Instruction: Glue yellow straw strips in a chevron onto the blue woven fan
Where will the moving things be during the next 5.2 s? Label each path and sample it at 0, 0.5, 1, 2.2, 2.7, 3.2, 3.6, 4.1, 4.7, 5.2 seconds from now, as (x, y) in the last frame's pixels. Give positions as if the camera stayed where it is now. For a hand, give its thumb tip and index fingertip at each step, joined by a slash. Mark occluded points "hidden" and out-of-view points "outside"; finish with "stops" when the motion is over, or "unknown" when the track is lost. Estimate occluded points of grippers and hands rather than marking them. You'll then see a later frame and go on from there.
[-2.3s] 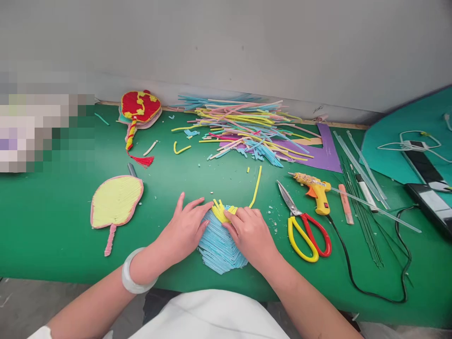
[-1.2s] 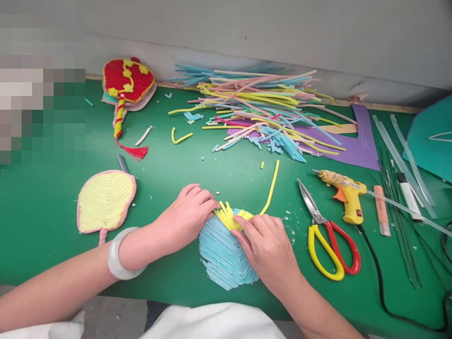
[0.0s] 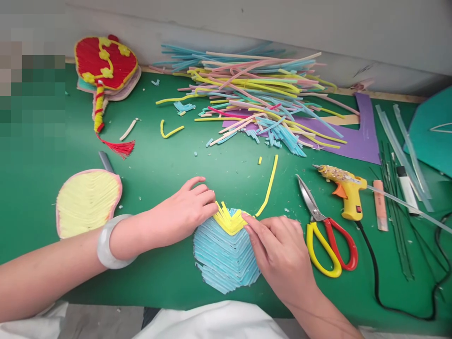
right hand: (249, 228)/(241, 219) (223, 261)/(225, 229) (219, 267)/(226, 227) (256, 215)/(245, 212) (254, 215)/(245, 213) (256, 215)/(250, 218) stops

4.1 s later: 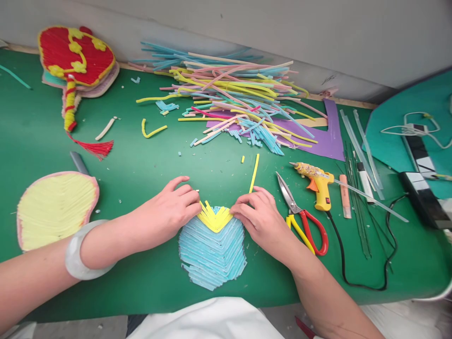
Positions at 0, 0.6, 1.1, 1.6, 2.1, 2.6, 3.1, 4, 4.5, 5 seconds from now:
left hand: (187, 206)/(191, 216) (186, 206)/(191, 217) (185, 206)/(191, 216) (186, 206)/(191, 217) (187, 206)/(191, 217) (186, 206)/(191, 218) (186, 206)/(190, 216) (187, 207)/(192, 216) (188, 208)/(197, 210) (203, 226)/(213, 210)
right hand: (238, 212)/(232, 214) (238, 211)/(232, 215) (237, 211)/(232, 214) (237, 211)/(232, 214) (237, 212)/(232, 214) (237, 211)/(232, 214) (237, 212)/(232, 215) (237, 214)/(232, 214) (240, 211)/(233, 208) (224, 228)/(220, 212)

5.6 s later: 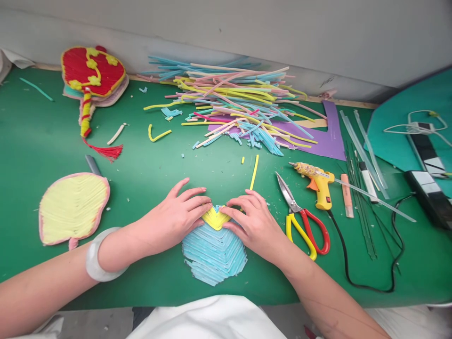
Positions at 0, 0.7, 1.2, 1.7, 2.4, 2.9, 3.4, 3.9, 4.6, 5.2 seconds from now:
short bent yellow strip: (157, 138) (157, 138) (157, 138) (157, 138) (161, 138) (209, 193) (213, 212) (216, 211) (218, 207) (205, 213)
left hand: (204, 219)/(213, 208) (192, 215)/(200, 210) (188, 227)/(183, 232) (196, 225)/(210, 210) (165, 136)/(158, 126) (204, 210)/(206, 211) (205, 210)/(205, 206) (204, 211)/(200, 211) (203, 214)/(200, 216) (209, 227)/(207, 226)
right hand: (224, 223)/(221, 210) (241, 209)/(233, 205) (253, 208)/(242, 208) (250, 210)/(241, 209) (259, 209)/(250, 207) (218, 203)/(214, 201) (219, 213)/(218, 210) (214, 216)/(217, 213) (211, 225)/(212, 222) (208, 230)/(211, 236)

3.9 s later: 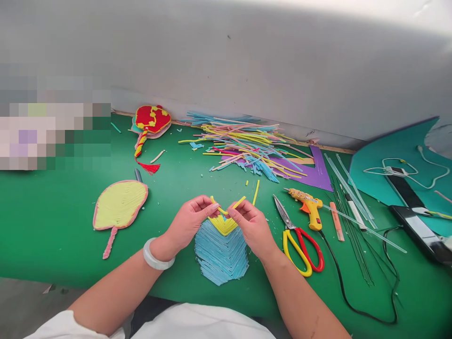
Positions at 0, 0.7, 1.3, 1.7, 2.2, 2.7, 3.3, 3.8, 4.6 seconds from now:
left hand: (221, 205)/(217, 210) (220, 208)/(216, 213) (224, 216)/(220, 221) (224, 214)/(219, 219) (225, 216)/(221, 223) (225, 221)/(220, 228) (227, 219)/(219, 226) (217, 203)/(216, 208) (217, 206)/(216, 211)
right hand: (227, 211)/(228, 213) (225, 217)/(225, 218) (223, 220)/(223, 228) (222, 219)/(224, 225) (224, 218)/(227, 221) (226, 222)/(227, 225) (226, 216)/(228, 219) (230, 210)/(232, 216) (229, 214)/(228, 217)

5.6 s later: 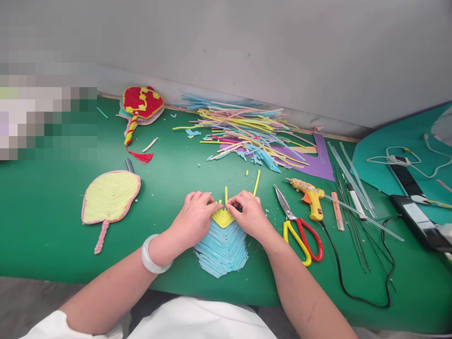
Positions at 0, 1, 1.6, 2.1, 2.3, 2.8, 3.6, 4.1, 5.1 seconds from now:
short bent yellow strip: (226, 202) (223, 200) (223, 200) (216, 195) (216, 193) (223, 207) (224, 239) stops
yellow hot glue gun: (311, 194) (311, 194) (311, 194) (311, 194) (311, 194) (310, 193) (271, 198) (254, 203) (254, 203)
left hand: (210, 208)/(223, 207) (221, 203)/(216, 206) (217, 200)/(213, 204) (219, 200)/(213, 202) (216, 196)/(209, 197) (218, 210)/(215, 215) (209, 232)/(211, 237) stops
right hand: (227, 205)/(228, 208) (219, 211)/(224, 217) (220, 211)/(224, 216) (220, 206)/(223, 211) (242, 194)/(241, 199) (307, 204)/(316, 206) (261, 203)/(262, 215) (248, 209)/(250, 218) (248, 211)/(253, 221)

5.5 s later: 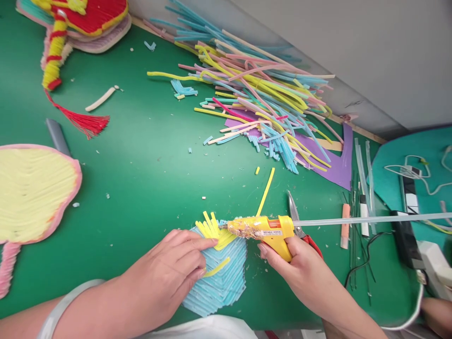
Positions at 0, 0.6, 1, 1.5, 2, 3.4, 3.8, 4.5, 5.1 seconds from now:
short bent yellow strip: (218, 267) (218, 267) (218, 267) (218, 267) (218, 267) (220, 219) (233, 215) (230, 217) (229, 219)
yellow hot glue gun: (268, 230) (272, 234) (275, 235) (277, 232) (279, 231) (331, 206) stops
left hand: (199, 266)/(204, 275) (199, 267)/(202, 277) (197, 265)/(200, 277) (198, 265)/(199, 277) (198, 265)/(197, 279) (214, 224)/(206, 233) (231, 217)/(224, 223) (221, 205)/(219, 208) (219, 209)/(216, 215)
right hand: (259, 243)/(265, 256) (265, 247)/(278, 264) (269, 248)/(276, 261) (272, 245)/(287, 264) (272, 244)/(288, 262) (377, 221)/(365, 220) (245, 205)/(238, 206) (244, 195)/(241, 200) (239, 198)/(236, 203)

